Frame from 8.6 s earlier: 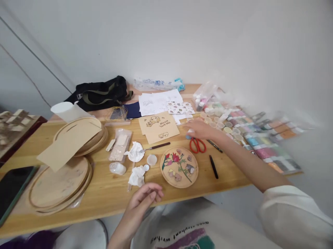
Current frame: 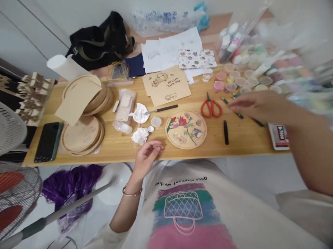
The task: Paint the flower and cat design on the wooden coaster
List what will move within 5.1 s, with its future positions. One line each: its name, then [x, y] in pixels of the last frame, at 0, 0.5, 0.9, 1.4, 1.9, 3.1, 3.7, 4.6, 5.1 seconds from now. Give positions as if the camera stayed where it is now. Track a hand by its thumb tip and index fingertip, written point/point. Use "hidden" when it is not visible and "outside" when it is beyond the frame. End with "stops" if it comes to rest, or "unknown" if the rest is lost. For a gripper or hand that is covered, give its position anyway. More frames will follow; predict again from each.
small crumpled white tissue: [140, 136] [140, 136] [143, 142] [189, 153] [223, 141] [205, 144] stops
left hand: [162, 147]/[161, 144] [151, 147]/[151, 141] [135, 149]/[140, 144] [184, 159]/[188, 154] [184, 155]/[187, 149] [184, 155]/[188, 149] stops
right hand: [232, 107]/[229, 107] [218, 133]/[217, 132] [202, 144]/[199, 142] [184, 158]/[179, 145] [215, 141]/[217, 138] [201, 145]/[197, 141] [201, 143]/[198, 141] [199, 143]/[196, 143] [200, 144]/[197, 145]

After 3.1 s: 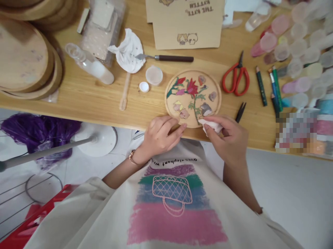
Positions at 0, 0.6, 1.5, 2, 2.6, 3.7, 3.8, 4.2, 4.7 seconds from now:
small crumpled white tissue: [211, 126] [211, 125] [209, 123] [210, 125] [215, 133] [209, 128] [209, 128] [209, 129] [237, 125]
left hand: [180, 132]/[188, 127] [180, 132]/[187, 128] [181, 131]/[185, 127] [181, 130]/[185, 126] [180, 131]/[187, 126] [181, 131]/[187, 128] [180, 131]/[187, 128] [185, 137]/[187, 127] [181, 134]/[186, 128]
right hand: [205, 125]/[202, 120] [207, 123]/[203, 119] [203, 123]/[198, 121] [204, 124]/[199, 125] [212, 132]/[204, 126] [203, 128]/[199, 125] [204, 128]/[198, 126] [205, 130]/[200, 129] [230, 124]/[223, 121]

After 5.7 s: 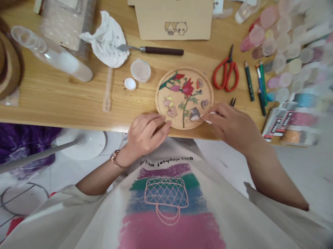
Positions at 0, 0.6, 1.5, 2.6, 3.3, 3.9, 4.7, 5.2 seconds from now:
small crumpled white tissue: [209, 119] [211, 118] [209, 118] [214, 112] [212, 113] [219, 100] [236, 102] [239, 106]
left hand: [168, 127]/[171, 125] [169, 127]/[171, 126] [167, 130]/[172, 127] [168, 128]/[170, 127] [168, 127]/[171, 127] [168, 127]/[171, 127] [148, 122]/[150, 106] [148, 118]/[149, 101]
right hand: [210, 118]/[201, 119] [211, 116]/[203, 115] [208, 118]/[201, 117] [214, 114]/[206, 113] [215, 114]/[207, 115] [223, 105]/[216, 109] [229, 98]/[228, 95] [233, 97]/[229, 97]

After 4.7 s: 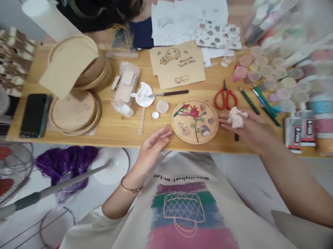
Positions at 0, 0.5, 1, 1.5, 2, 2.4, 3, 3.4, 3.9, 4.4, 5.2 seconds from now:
round wooden coaster with flower and cat design: [195, 122] [198, 121] [200, 127] [201, 131] [207, 129] [226, 133] [251, 143] [272, 164] [252, 138] [219, 101] [230, 99]
small crumpled white tissue: [237, 118] [242, 120] [245, 126] [263, 127] hidden hidden hidden [237, 119] stops
left hand: [170, 138]/[170, 128] [169, 136]/[169, 125] [177, 126]/[173, 122] [183, 140]/[176, 132] [171, 159]/[166, 141] [190, 158]/[184, 143] [213, 160]/[205, 143] [224, 156]/[214, 152] [214, 126]/[205, 123] [185, 99]/[181, 118] [190, 74]/[184, 106]
right hand: [230, 116]/[230, 113] [234, 114]/[230, 115] [238, 120]/[235, 121] [256, 120]/[244, 120] [215, 115]/[217, 111] [288, 142]/[244, 141] [313, 161]/[265, 146] [306, 171]/[327, 148] [281, 140]/[301, 128] [248, 98]/[246, 101] [272, 91]/[272, 99]

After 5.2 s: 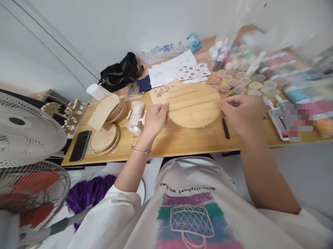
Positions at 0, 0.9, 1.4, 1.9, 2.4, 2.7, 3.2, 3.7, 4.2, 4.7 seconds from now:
round wooden coaster with flower and cat design: [194, 105] [196, 124] [190, 129] [186, 130] [184, 127] [177, 125] [176, 125] [178, 125] [178, 127] [183, 130]
black tweezers: [225, 127] [225, 127] [225, 127] [225, 127] [225, 127] [225, 127] [227, 120] [236, 126] [223, 136] [218, 136]
left hand: [166, 98]/[165, 115] [171, 124]/[168, 114] [169, 129]/[171, 124] [158, 130]/[172, 122] [150, 128]/[170, 118] [148, 127]/[166, 117] [145, 126]/[164, 116] [140, 130]/[162, 115] [137, 134]/[161, 117] [140, 138]/[162, 119]
right hand: [219, 94]/[222, 99] [217, 124]/[218, 116] [210, 127]/[209, 119] [222, 125]/[225, 119] [202, 124]/[199, 118] [212, 121]/[215, 115] [225, 122]/[224, 121] [226, 126]/[228, 118] [218, 138]/[213, 134] [211, 137]/[209, 129]

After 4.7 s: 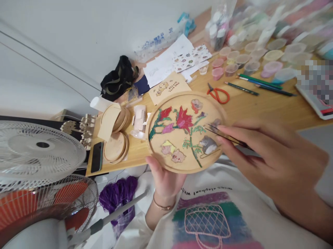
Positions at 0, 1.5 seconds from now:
left hand: [141, 151]/[162, 124] [145, 157]/[167, 125]

